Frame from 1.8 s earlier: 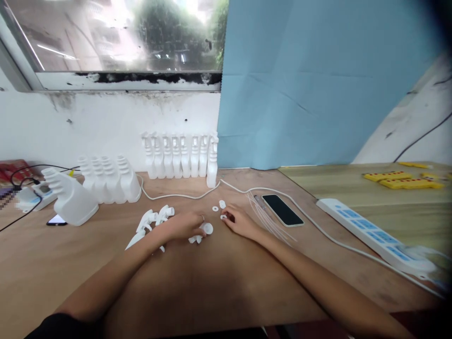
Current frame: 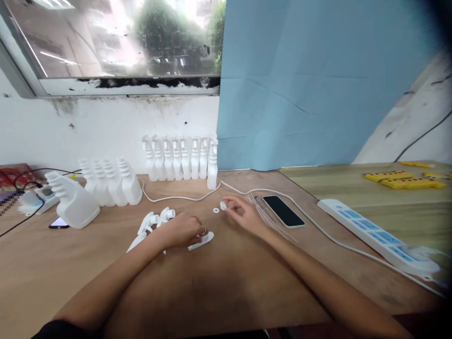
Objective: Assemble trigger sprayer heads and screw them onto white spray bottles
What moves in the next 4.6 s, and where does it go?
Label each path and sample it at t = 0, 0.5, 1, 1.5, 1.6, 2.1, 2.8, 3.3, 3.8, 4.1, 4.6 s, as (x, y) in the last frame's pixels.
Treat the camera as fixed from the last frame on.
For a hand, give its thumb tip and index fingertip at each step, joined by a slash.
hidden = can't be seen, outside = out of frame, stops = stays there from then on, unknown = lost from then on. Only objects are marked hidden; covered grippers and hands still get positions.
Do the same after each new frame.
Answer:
white trigger sprayer head: (202, 240) (205, 237) (207, 236) (206, 236) (206, 236) (206, 236) (206, 237) (216, 240) (243, 193) (260, 150) (261, 146)
white plastic bottle: (76, 202) (76, 202) (76, 202) (76, 202) (76, 202) (76, 202) (76, 202) (76, 202) (75, 201) (87, 196) (142, 195)
thin translucent dip tube: hidden (269, 225) (262, 195) (248, 199) (243, 206) (241, 203) (223, 205) (201, 200) (205, 197) (198, 183) (209, 176)
left hand: (198, 239)/(196, 241) (205, 235)/(203, 237) (205, 234)/(208, 231) (204, 234)/(209, 233) (203, 234)/(205, 234) (203, 234)/(203, 235) (207, 238)/(206, 232) (190, 196)/(190, 195) (72, 175)/(58, 174) (112, 179)/(104, 168) (158, 195)/(163, 183)
right hand: (228, 210)/(225, 204) (256, 213)/(252, 209) (253, 189)/(248, 182) (226, 211)/(220, 219) (222, 215)/(217, 222) (216, 221)/(212, 223) (213, 224)/(210, 227) (215, 245)/(212, 225) (240, 200)/(239, 195) (264, 154)/(248, 159) (262, 149)/(250, 155)

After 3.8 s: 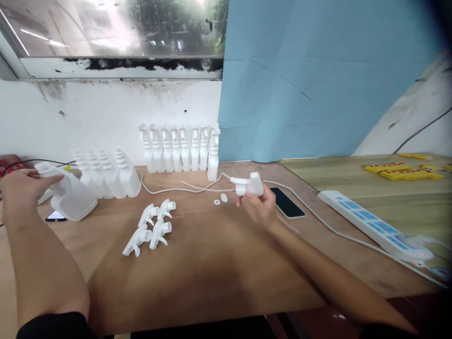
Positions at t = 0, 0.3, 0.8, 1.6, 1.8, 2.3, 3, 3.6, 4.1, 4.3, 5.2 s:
white trigger sprayer head: (249, 186) (272, 139) (274, 135) (215, 171) (214, 172) (207, 170) (207, 172) (208, 172) (208, 172) (209, 173) (218, 168)
white plastic bottle: (72, 195) (85, 189) (144, 188) (206, 214) (207, 214) (206, 215) (207, 215) (207, 216) (208, 216) (209, 216) (215, 214)
thin translucent dip tube: (208, 190) (203, 175) (214, 168) hidden hidden hidden hidden hidden hidden hidden hidden
left hand: (67, 167)/(51, 166) (109, 171)/(100, 159) (160, 188)/(165, 175) (213, 205)/(203, 166) (211, 206)/(196, 158) (210, 203)/(192, 163) (213, 203)/(193, 166) (212, 202)/(193, 166) (213, 202)/(194, 166) (214, 203)/(194, 165) (211, 206)/(200, 188)
right hand: (245, 193)/(244, 187) (276, 144)/(257, 149) (274, 138)/(258, 145) (212, 183)/(215, 181) (208, 182)/(209, 178) (206, 183)/(202, 173) (205, 186)/(203, 173) (206, 186)/(204, 173) (204, 187)/(202, 177) (203, 188)/(203, 175) (212, 190)/(202, 180)

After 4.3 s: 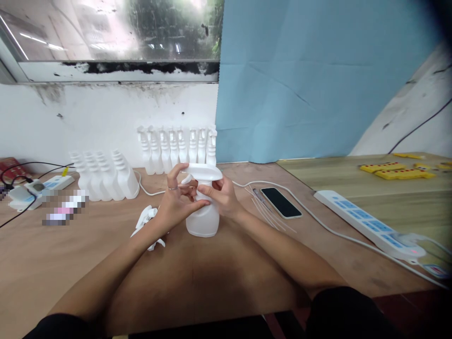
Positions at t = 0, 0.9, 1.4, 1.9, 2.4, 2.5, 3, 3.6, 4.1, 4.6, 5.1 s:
white trigger sprayer head: (203, 173) (212, 170) (195, 139) (199, 135) stops
white trigger sprayer head: (165, 210) (165, 210) (165, 210) (165, 210) (165, 210) (165, 210) (165, 210) (169, 208) (178, 210) (205, 221) (202, 228)
white plastic bottle: (203, 216) (210, 214) (197, 184) (199, 166) stops
small white ring gasket: (215, 202) (215, 202) (215, 202) (215, 202) (215, 203) (215, 203) (215, 204) (214, 208) (213, 211) (210, 210) (208, 216)
left hand: (210, 203)/(189, 166) (207, 206)/(196, 188) (197, 189)/(194, 182) (205, 170)/(194, 168) (207, 166)/(196, 164) (204, 167)/(194, 164) (172, 210)/(173, 206) (174, 214)/(175, 217) (181, 223)/(179, 226) (198, 235)/(208, 229) (193, 228)/(200, 222)
right hand: (198, 188)/(199, 176) (207, 190)/(198, 181) (218, 164)/(215, 156) (221, 206)/(214, 201) (218, 209)/(211, 203) (218, 209)/(211, 203) (220, 208)/(212, 205) (215, 211)/(211, 210) (214, 214)/(211, 215) (214, 213)/(209, 213) (215, 220)/(207, 219)

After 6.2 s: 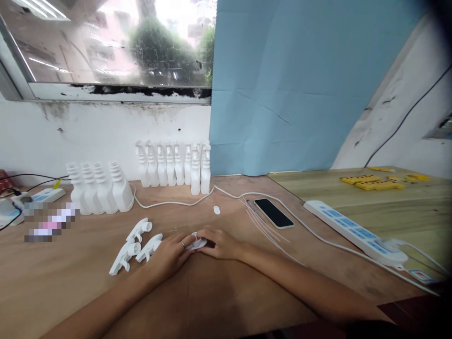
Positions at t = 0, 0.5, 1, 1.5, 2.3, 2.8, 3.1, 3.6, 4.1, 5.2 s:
white trigger sprayer head: (196, 150) (196, 150) (196, 150) (196, 150) (196, 150) (196, 150) (196, 150) (196, 150) (200, 247) (279, 144)
white plastic bottle: (121, 190) (121, 190) (121, 190) (121, 190) (121, 190) (121, 190) (121, 190) (121, 190) (121, 190) (158, 186)
thin translucent dip tube: hidden hidden (268, 231) (260, 201) (225, 200) (230, 219) (239, 263) (222, 202) (196, 208) (218, 159)
left hand: (191, 248)/(196, 241) (189, 249)/(194, 237) (189, 248)/(196, 239) (188, 251)/(195, 239) (191, 251)/(197, 235) (190, 251)/(198, 233) (191, 250)/(198, 233) (192, 250)/(198, 235) (177, 210)/(175, 201) (158, 190)/(172, 187)
right hand: (198, 250)/(195, 240) (208, 234)/(202, 221) (252, 221)/(250, 219) (248, 183)/(241, 179) (198, 228)/(199, 233) (196, 231)/(198, 235) (196, 233)/(200, 237) (195, 237)/(195, 231) (207, 243)/(196, 235) (269, 155)/(254, 148)

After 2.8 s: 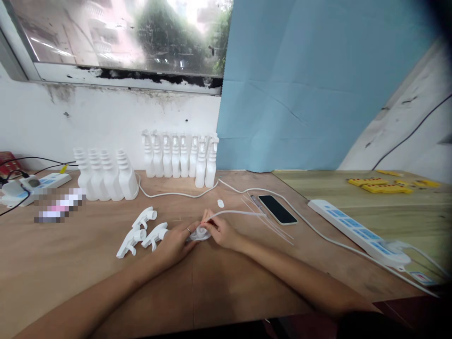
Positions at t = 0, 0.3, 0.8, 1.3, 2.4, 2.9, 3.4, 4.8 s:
white trigger sprayer head: (202, 141) (202, 141) (202, 141) (204, 237) (293, 139) (217, 172) (206, 169) (206, 172)
white plastic bottle: (127, 178) (127, 178) (127, 178) (127, 178) (166, 175) (195, 190) (201, 217) (205, 218)
thin translucent dip tube: (237, 212) (244, 253) (230, 195) (204, 199) (233, 149) hidden hidden hidden
left hand: (195, 240)/(203, 223) (196, 239)/(204, 223) (197, 239)/(203, 225) (185, 200)/(182, 191) (166, 179)/(179, 177) (199, 198)/(206, 184) (208, 202)/(197, 174) (212, 206)/(195, 182)
right hand: (202, 221)/(204, 225) (202, 223)/(206, 227) (201, 226)/(201, 221) (213, 233)/(203, 225) (289, 146)/(272, 140) (218, 182)/(212, 173) (208, 182)/(206, 177) (205, 188)/(204, 177)

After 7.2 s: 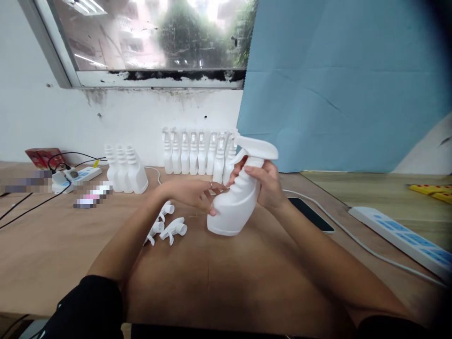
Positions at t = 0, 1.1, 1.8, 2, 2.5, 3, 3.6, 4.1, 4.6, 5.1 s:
white trigger sprayer head: (255, 150) (195, 128) (212, 137) stops
white trigger sprayer head: (174, 229) (174, 229) (174, 229) (174, 229) (181, 228) (208, 225) (221, 231) (219, 226) (223, 229) (222, 232)
white plastic bottle: (234, 206) (197, 162) (210, 167) stops
small white ring gasket: hidden hidden hidden hidden (240, 203) (240, 204) (241, 209) (240, 205) (224, 224) hidden
left hand: (217, 213)/(231, 193) (199, 171)/(191, 169) (213, 176)/(204, 170) (210, 182)/(203, 171) (186, 229)/(182, 228) (204, 236)/(208, 234) (220, 239)/(228, 228) (215, 222)/(222, 220) (217, 225)/(224, 226) (221, 241)/(224, 229)
right hand: (242, 168)/(240, 166) (249, 205)/(242, 200) (245, 211)/(237, 203) (245, 211)/(237, 202) (245, 210)/(235, 204) (244, 210)/(236, 208) (244, 210)/(236, 208) (244, 205)/(238, 207) (229, 231)/(221, 226) (224, 239)/(220, 229)

